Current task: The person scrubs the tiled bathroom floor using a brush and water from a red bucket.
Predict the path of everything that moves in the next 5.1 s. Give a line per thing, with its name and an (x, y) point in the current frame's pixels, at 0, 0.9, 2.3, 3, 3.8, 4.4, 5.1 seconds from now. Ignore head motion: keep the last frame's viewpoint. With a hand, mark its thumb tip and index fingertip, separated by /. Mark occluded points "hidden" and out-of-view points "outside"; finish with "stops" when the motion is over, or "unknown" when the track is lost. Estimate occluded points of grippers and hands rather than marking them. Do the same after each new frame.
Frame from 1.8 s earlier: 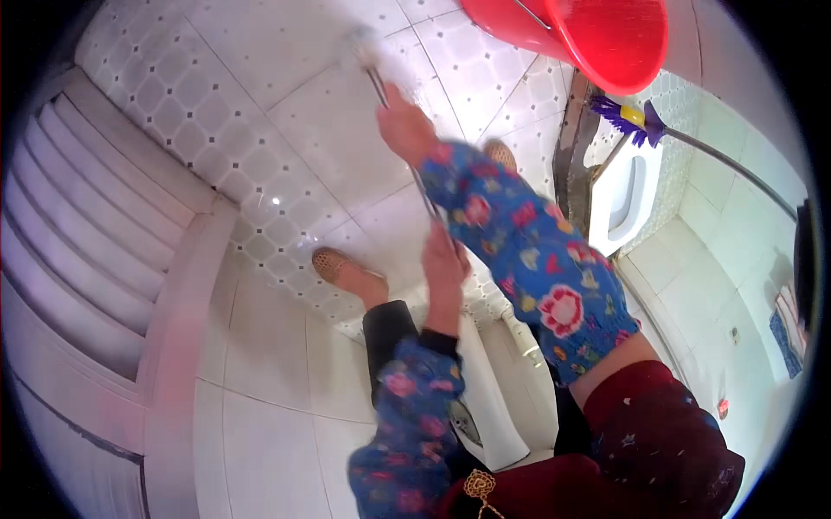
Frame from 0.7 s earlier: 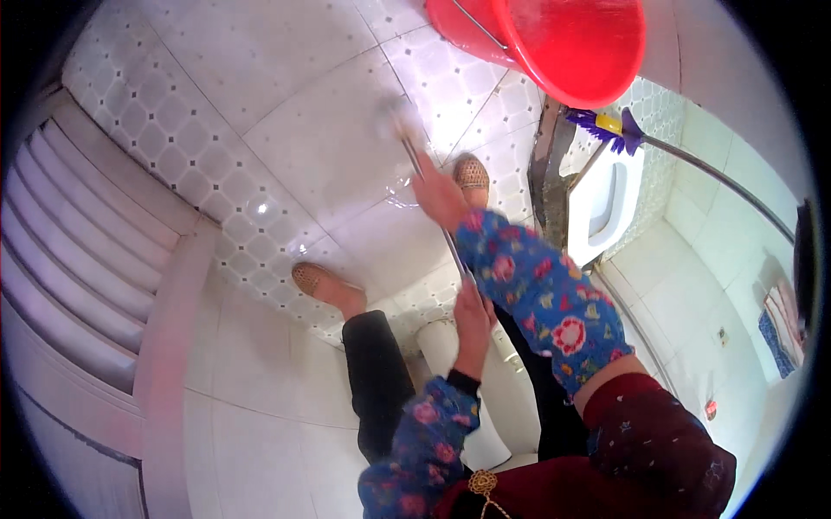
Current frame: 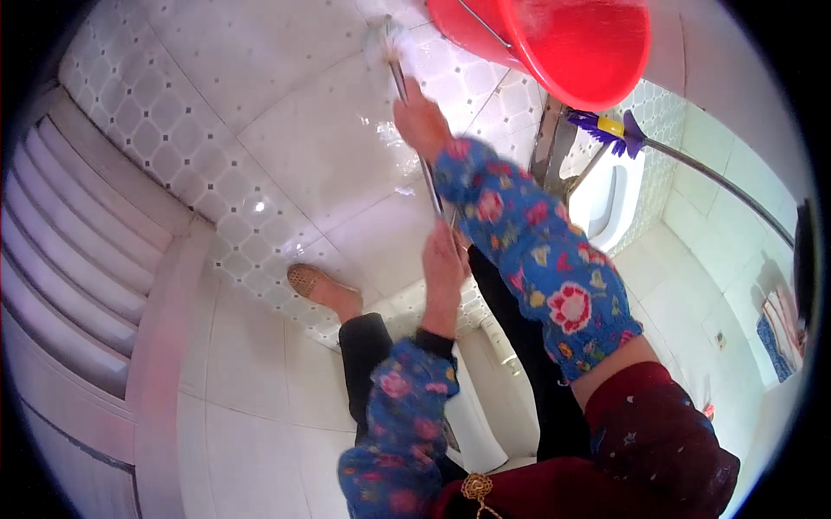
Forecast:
white-bristled brush with metal handle: (405, 99) (401, 92) (414, 90) (376, 175) (392, 148) (376, 166) (372, 156)
left hand: (445, 231)/(463, 249) (401, 222)/(413, 247) (385, 222)/(393, 249) (376, 294)/(390, 322) (374, 278)/(384, 306) (353, 296)/(349, 299) (360, 284)/(366, 303)
right hand: (404, 108)/(409, 90) (392, 97)/(398, 85) (387, 100)/(398, 89) (370, 177)/(382, 164) (378, 156)/(391, 144) (376, 167)/(361, 177) (369, 158)/(367, 168)

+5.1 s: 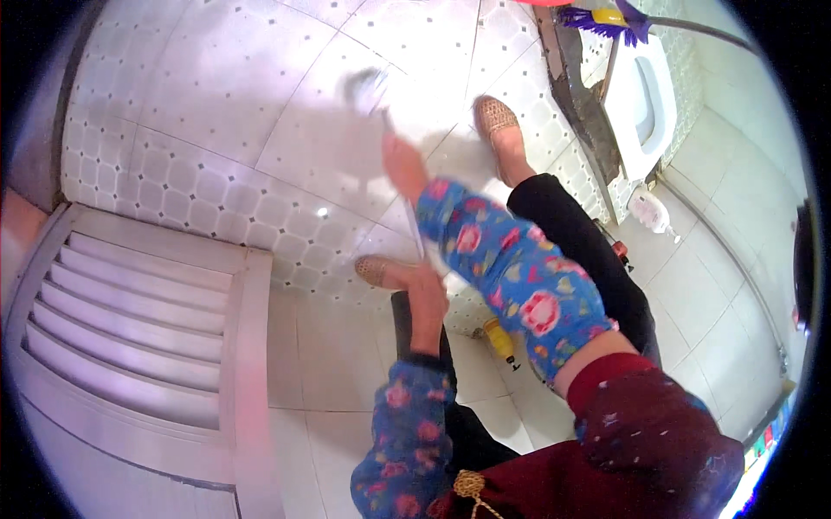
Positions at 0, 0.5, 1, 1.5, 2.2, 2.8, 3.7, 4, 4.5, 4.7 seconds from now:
white-bristled brush with metal handle: (390, 138) (404, 147) (396, 149) (368, 191) (469, 94) (490, 65) (504, 25) (508, 45) stops
left hand: (425, 260)/(438, 276) (455, 256)/(472, 278) (466, 249)/(489, 264) (455, 275)/(475, 283) (491, 212)/(500, 238) (507, 184)/(510, 213) (523, 149)/(529, 178) (516, 155)/(522, 183) (528, 147)/(533, 173) (540, 154)/(545, 181)
right hand: (386, 141)/(390, 150) (399, 149)/(405, 148) (398, 150)/(402, 152) (371, 192)/(374, 194) (456, 102)/(453, 106) (470, 77)/(470, 83) (480, 32)/(473, 54) (484, 46)/(478, 62) (494, 43)/(485, 61) (494, 50)/(488, 59)

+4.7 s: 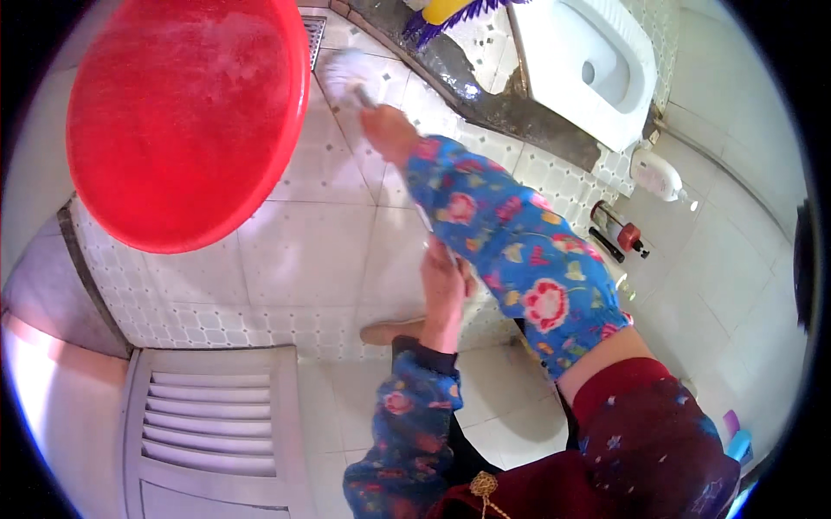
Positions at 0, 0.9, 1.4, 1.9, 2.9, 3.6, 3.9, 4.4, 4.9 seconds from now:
white-bristled brush with metal handle: (370, 109) (365, 128) (361, 144) (354, 121) (400, 172) (379, 169) (394, 223) (426, 213) (427, 212)
left hand: (436, 238)/(456, 258) (422, 251)/(441, 274) (427, 266)/(445, 289) (416, 250)/(436, 269) (439, 291)/(455, 314) (403, 288)/(416, 312) (408, 329)/(421, 349) (429, 319)/(441, 343) (436, 322)/(446, 340)
right hand: (366, 117)/(371, 125) (362, 140)/(363, 138) (367, 158)/(376, 161) (350, 128)/(364, 145) (392, 175)/(402, 182) (372, 162)/(375, 184) (382, 212)/(387, 226) (407, 205)/(408, 205) (416, 210)/(417, 207)

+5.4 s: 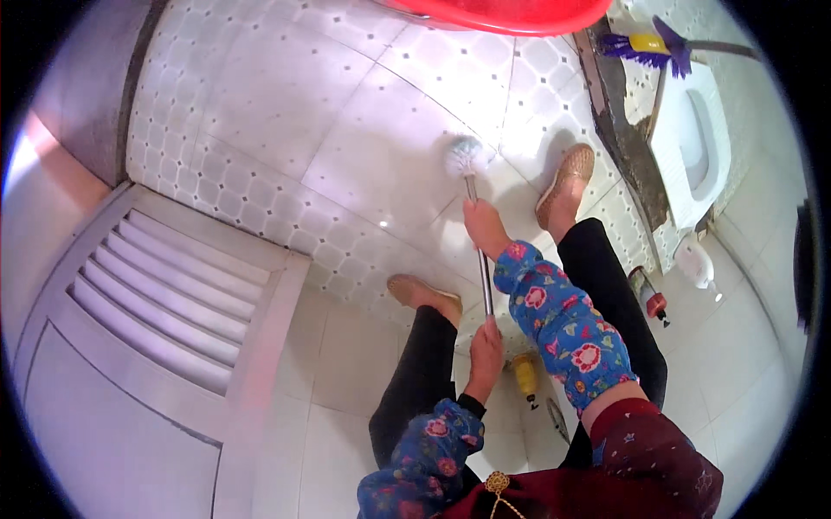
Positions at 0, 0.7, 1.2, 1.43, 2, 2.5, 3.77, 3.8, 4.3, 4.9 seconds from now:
white-bristled brush with metal handle: (474, 204) (388, 205) (389, 213) (394, 215) (370, 216) (322, 142) (310, 163) (286, 157) (275, 154) (240, 118)
left hand: (490, 312)/(499, 328) (436, 287)/(452, 292) (439, 282)/(465, 288) (447, 282)/(465, 282) (420, 308)/(444, 301) (412, 216)/(444, 234) (389, 229)/(421, 245) (367, 211)/(397, 224) (350, 207)/(379, 216) (321, 181)/(352, 191)

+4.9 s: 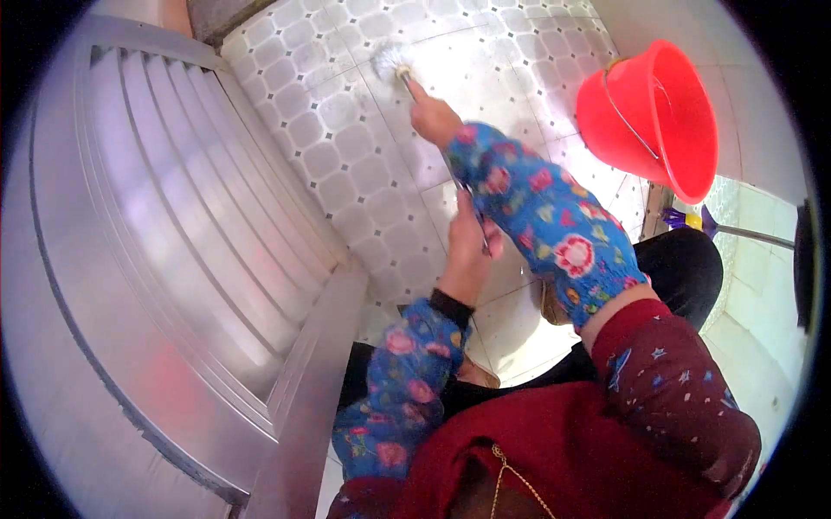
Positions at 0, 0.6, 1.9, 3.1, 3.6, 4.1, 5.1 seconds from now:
white-bristled brush with metal handle: (414, 96) (381, 105) (454, 219) (457, 129) (451, 89) (470, 73) (454, 66)
left hand: (458, 207)/(485, 232) (435, 208)/(460, 224) (472, 307)/(491, 334) (520, 230)/(547, 247) (508, 193)/(531, 210) (531, 173)/(552, 191) (513, 165)/(534, 180)
right hand: (415, 123)/(410, 95) (381, 131)/(375, 102) (447, 215)/(448, 184) (465, 152)/(453, 126) (454, 116)/(445, 88) (480, 101)/(472, 74) (460, 90)/(453, 62)

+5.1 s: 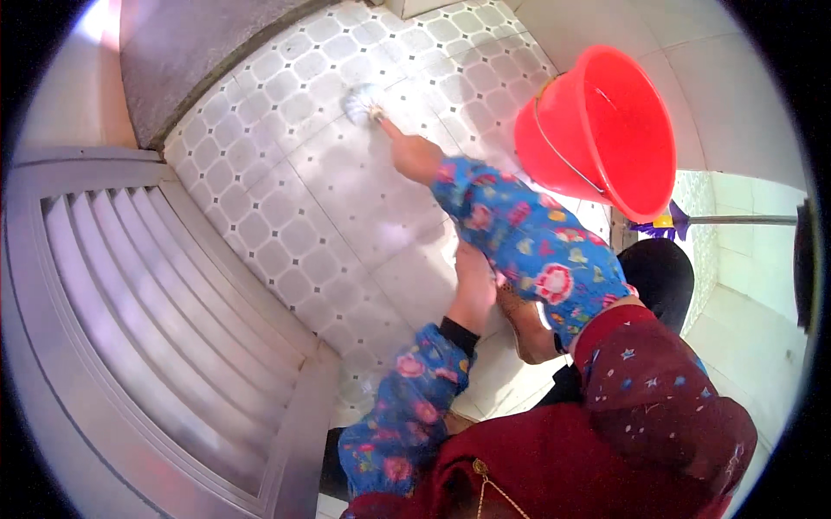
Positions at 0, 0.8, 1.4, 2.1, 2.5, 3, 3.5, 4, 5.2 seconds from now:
white-bristled brush with metal handle: (386, 126) (450, 110) (434, 126) (461, 185) (441, 155) (451, 137) (462, 138) (489, 159) (420, 262)
left hand: (462, 224)/(487, 234) (489, 212)/(511, 239) (504, 228)/(530, 245) (522, 273)/(544, 291) (497, 255)/(518, 278) (535, 240)/(549, 245) (541, 242)/(556, 236) (517, 278)/(542, 294) (477, 361)/(493, 364)
right hand: (399, 147)/(388, 117) (449, 134)/(444, 105) (449, 147)/(437, 119) (461, 191)/(445, 156) (450, 171)/(440, 137) (466, 159)/(453, 126) (463, 144)/(452, 123) (480, 177)/(473, 153) (423, 267)/(416, 241)

